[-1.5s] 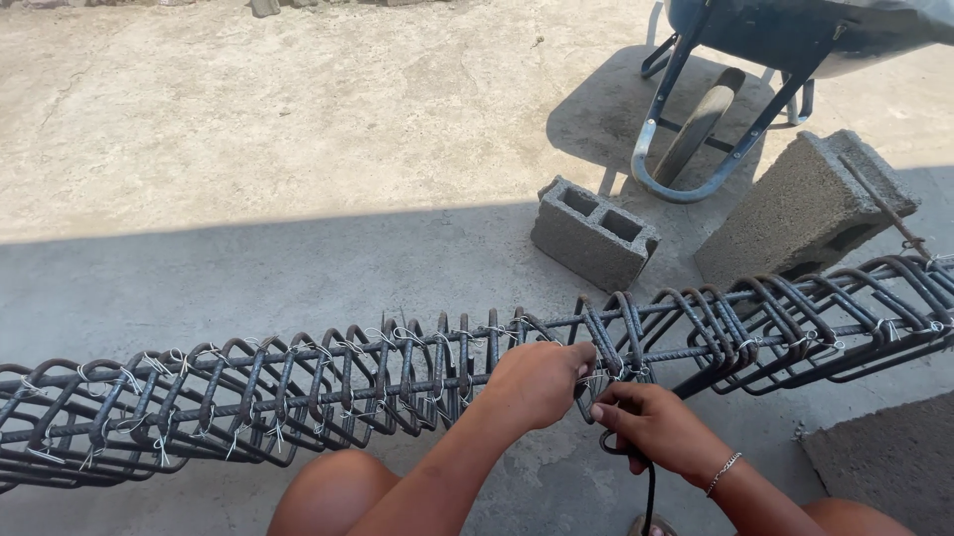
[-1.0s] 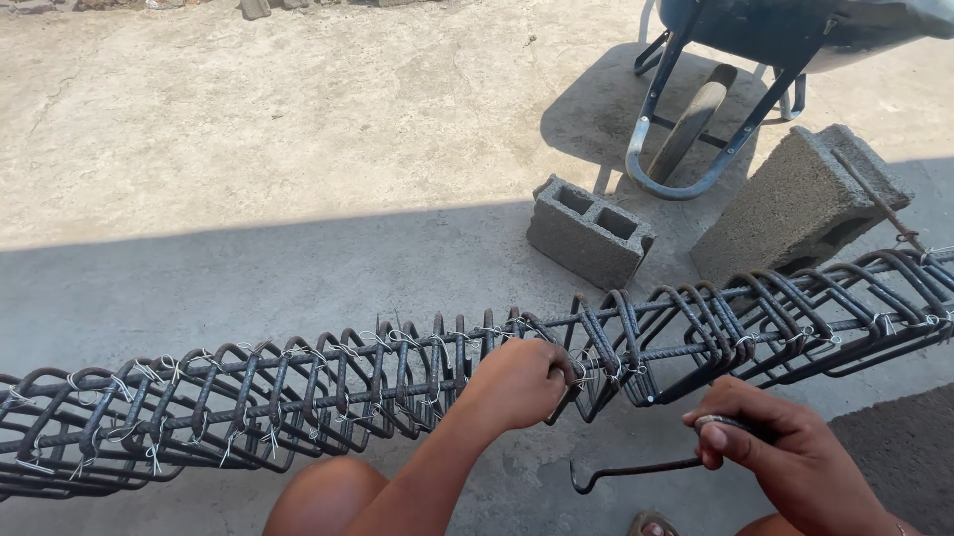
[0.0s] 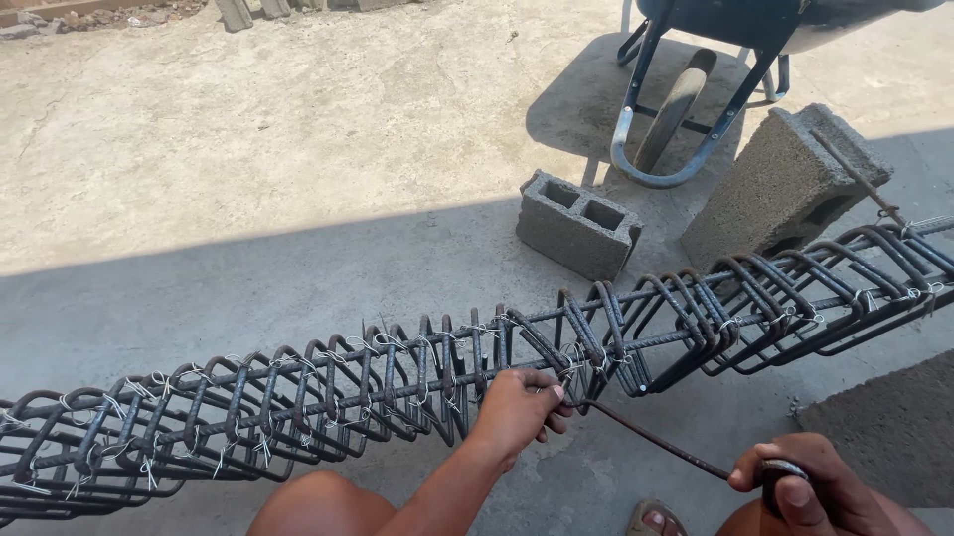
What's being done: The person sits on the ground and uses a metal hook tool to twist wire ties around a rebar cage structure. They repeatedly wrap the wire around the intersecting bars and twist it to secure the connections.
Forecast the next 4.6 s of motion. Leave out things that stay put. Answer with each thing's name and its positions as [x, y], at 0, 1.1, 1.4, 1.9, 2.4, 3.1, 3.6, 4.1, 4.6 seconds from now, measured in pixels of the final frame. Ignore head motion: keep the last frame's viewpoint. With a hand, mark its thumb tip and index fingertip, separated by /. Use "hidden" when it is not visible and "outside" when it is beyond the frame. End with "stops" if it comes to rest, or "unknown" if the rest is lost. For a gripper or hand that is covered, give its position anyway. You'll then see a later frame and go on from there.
metal hook tool with loop handle: [683, 456] [675, 478] [706, 448] [718, 414] [659, 387] [622, 380] [618, 388] [621, 384] [616, 380]
folded silver tie wire: hidden hidden hidden hidden [508, 316] [496, 289] [509, 285] [515, 290] [534, 298]
left hand: [556, 391]/[563, 392] [574, 359]/[573, 364] [580, 377]/[581, 371] [540, 401]/[550, 386] [522, 362]/[532, 353] [502, 325]/[516, 310] [522, 325]/[530, 316] [528, 334]/[536, 322] [548, 335]/[557, 334]
right hand: [795, 483]/[760, 452] [730, 500]/[715, 520] [775, 424]/[757, 457] [791, 374]/[770, 394] [692, 418]/[688, 433] [627, 462]/[631, 453] [620, 472]/[627, 464] [624, 463]/[624, 449] [630, 477]/[629, 462]

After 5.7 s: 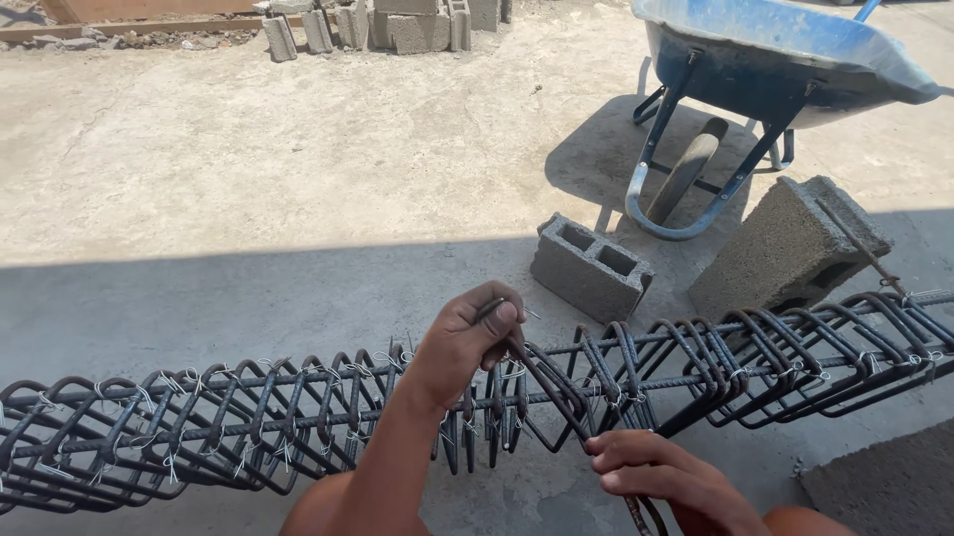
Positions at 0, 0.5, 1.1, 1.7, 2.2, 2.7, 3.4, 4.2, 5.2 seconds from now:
metal hook tool with loop handle: [574, 421] [480, 411] [486, 410] [493, 417] [493, 415] [495, 408] [502, 412] [492, 419] [488, 420]
folded silver tie wire: [499, 307] [441, 324] [452, 329] [459, 333] [467, 333] [483, 339] [492, 343] [486, 352] [478, 348]
square rebar stirrup: [575, 362] [543, 370] [550, 380] [569, 377] [557, 382] [562, 417] [553, 388] [546, 398] [544, 392]
left hand: [518, 308]/[523, 317] [463, 300]/[478, 318] [473, 303]/[488, 323] [482, 308]/[494, 328] [486, 314]/[497, 330] [494, 318]/[505, 334] [509, 322]/[520, 335] [505, 331]/[514, 346] [494, 324]/[507, 338]
right hand: [642, 527]/[606, 491] [540, 348]/[533, 325] [565, 338]/[559, 326] [590, 357]/[581, 322] [701, 485]/[696, 482] [570, 375]/[566, 352] [560, 365]/[565, 346] [557, 365]/[555, 342] [565, 345]/[558, 319]

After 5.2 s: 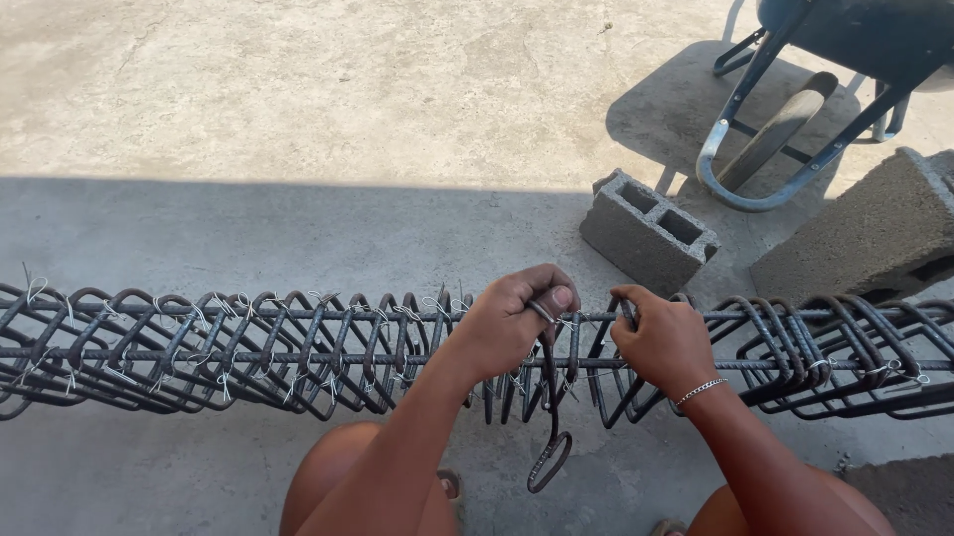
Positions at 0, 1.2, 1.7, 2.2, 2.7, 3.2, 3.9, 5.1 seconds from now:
metal hook tool with loop handle: [552, 390] [561, 397] [545, 392] [601, 412] [682, 401] [687, 391] [716, 347] [756, 348]
folded silver tie wire: [546, 313] [556, 321] [546, 317] [579, 323] [624, 338] [611, 291] [664, 342] [682, 358]
left hand: [567, 288]/[579, 305] [578, 298]/[585, 317] [566, 294]/[573, 313] [599, 317]/[606, 325] [616, 345]/[630, 308] [618, 317]/[613, 311] [672, 369]/[683, 356] [678, 345]/[694, 351]
right hand: [626, 316]/[620, 288] [634, 369]/[620, 356] [651, 350]/[649, 354] [598, 403]/[580, 360] [670, 412]/[644, 416] [686, 390]/[646, 391] [693, 371]/[677, 342] [722, 360]/[716, 369]

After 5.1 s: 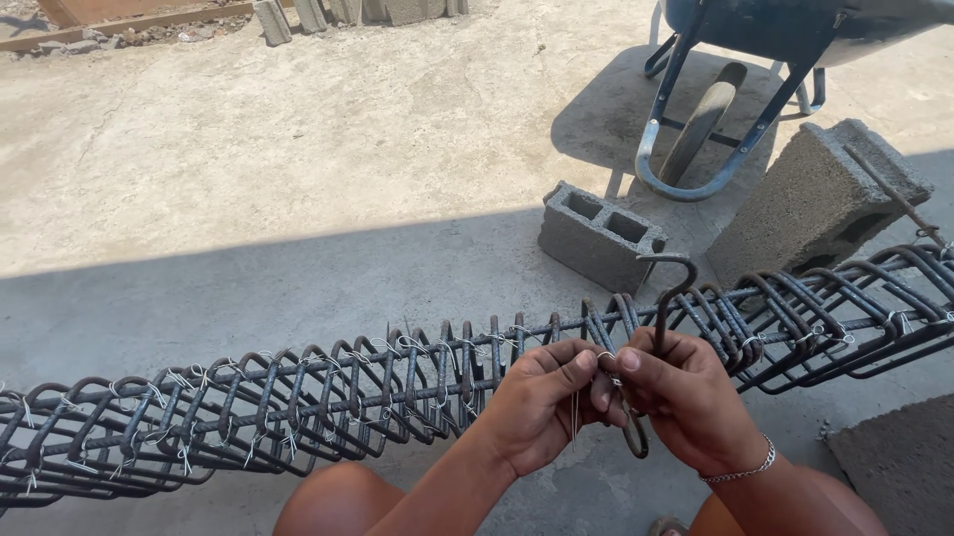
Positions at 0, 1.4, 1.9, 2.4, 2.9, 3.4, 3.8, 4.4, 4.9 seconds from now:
metal hook tool with loop handle: [657, 345] [680, 454] [662, 376] [627, 365] [610, 378] [594, 377] [554, 422] [622, 395] [623, 397]
folded silver tie wire: [593, 365] [612, 462] [594, 344] [577, 338] [557, 365] [555, 359] [543, 370] [551, 349] [553, 347]
left hand: [585, 353]/[601, 357] [585, 452]/[595, 460] [592, 345]/[601, 322] [592, 342]/[594, 340] [552, 332]/[568, 331] [519, 323]/[542, 324] [520, 323]/[535, 333] [541, 329]/[551, 325] [550, 334]/[551, 338]
right hand: [629, 360]/[628, 370] [632, 467]/[617, 472] [627, 364]/[606, 374] [596, 351]/[588, 376] [577, 359]/[564, 381] [560, 374]/[558, 393] [557, 422]/[567, 424] [592, 386]/[575, 401] [607, 372]/[600, 413]

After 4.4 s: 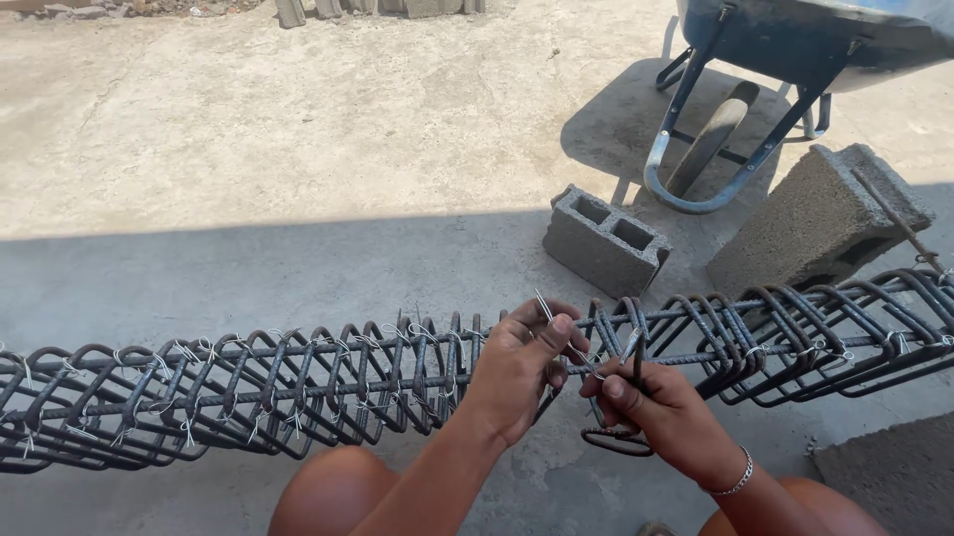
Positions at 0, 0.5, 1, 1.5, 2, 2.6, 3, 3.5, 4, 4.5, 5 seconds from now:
metal hook tool with loop handle: [635, 390] [637, 392] [628, 378] [661, 372] [661, 376] [656, 369] [639, 371] [647, 367] [648, 358] [672, 405] [678, 404]
folded silver tie wire: [569, 339] [573, 337] [565, 341] [580, 345] [601, 371] [599, 368] [608, 361] [602, 354] [601, 333] [510, 308] hidden
left hand: [564, 318]/[573, 315] [574, 323]/[574, 328] [569, 329]/[564, 335] [555, 315]/[558, 317] [575, 382]/[574, 384] [589, 376]/[583, 379] [599, 374]/[595, 379] [592, 368]/[590, 362] [586, 354]/[585, 331] [541, 331]/[532, 331] [539, 329]/[548, 316]
right hand: [606, 379]/[587, 393] [624, 366]/[613, 406] [606, 351]/[597, 379] [625, 355]/[625, 387] [633, 370]/[629, 369] [622, 371]/[632, 362] [637, 361]/[637, 360] [626, 356]/[633, 349] [620, 350]/[630, 348] [639, 404]/[634, 383] [646, 407]/[647, 393]

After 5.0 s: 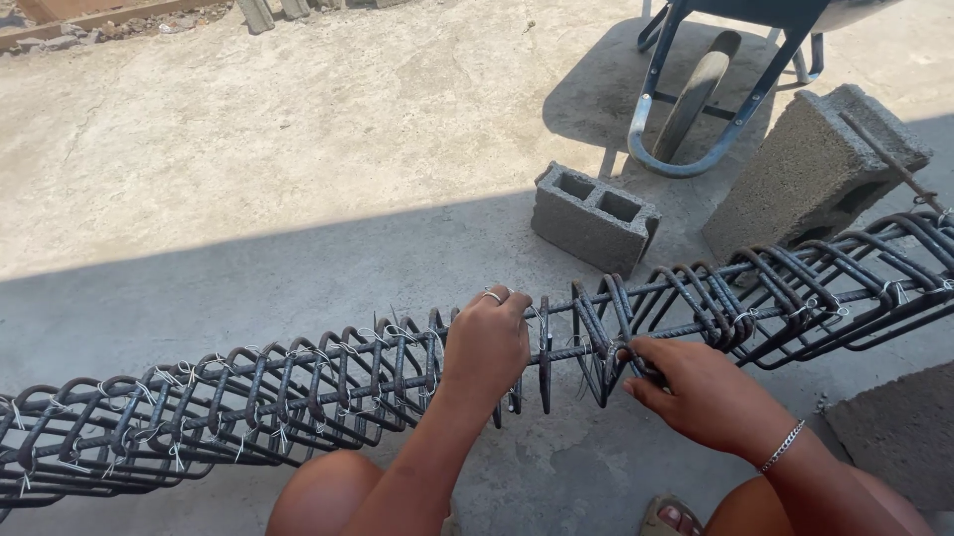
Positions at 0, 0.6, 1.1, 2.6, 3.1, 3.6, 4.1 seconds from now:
metal hook tool with loop handle: [663, 380] [651, 380] [657, 370] [609, 388] [598, 371] [582, 385] [582, 373]
left hand: [515, 318]/[524, 303] [529, 331]/[534, 303] [511, 324]/[522, 314] [523, 340]/[545, 321] [525, 341]/[543, 324] [537, 361]/[561, 323] [531, 385]/[559, 290]
right hand: [631, 386]/[632, 372] [610, 380]/[612, 373] [617, 368]/[612, 348] [572, 398]/[564, 361] [556, 406]/[555, 362] [543, 379]/[558, 371] [527, 374]/[544, 339]

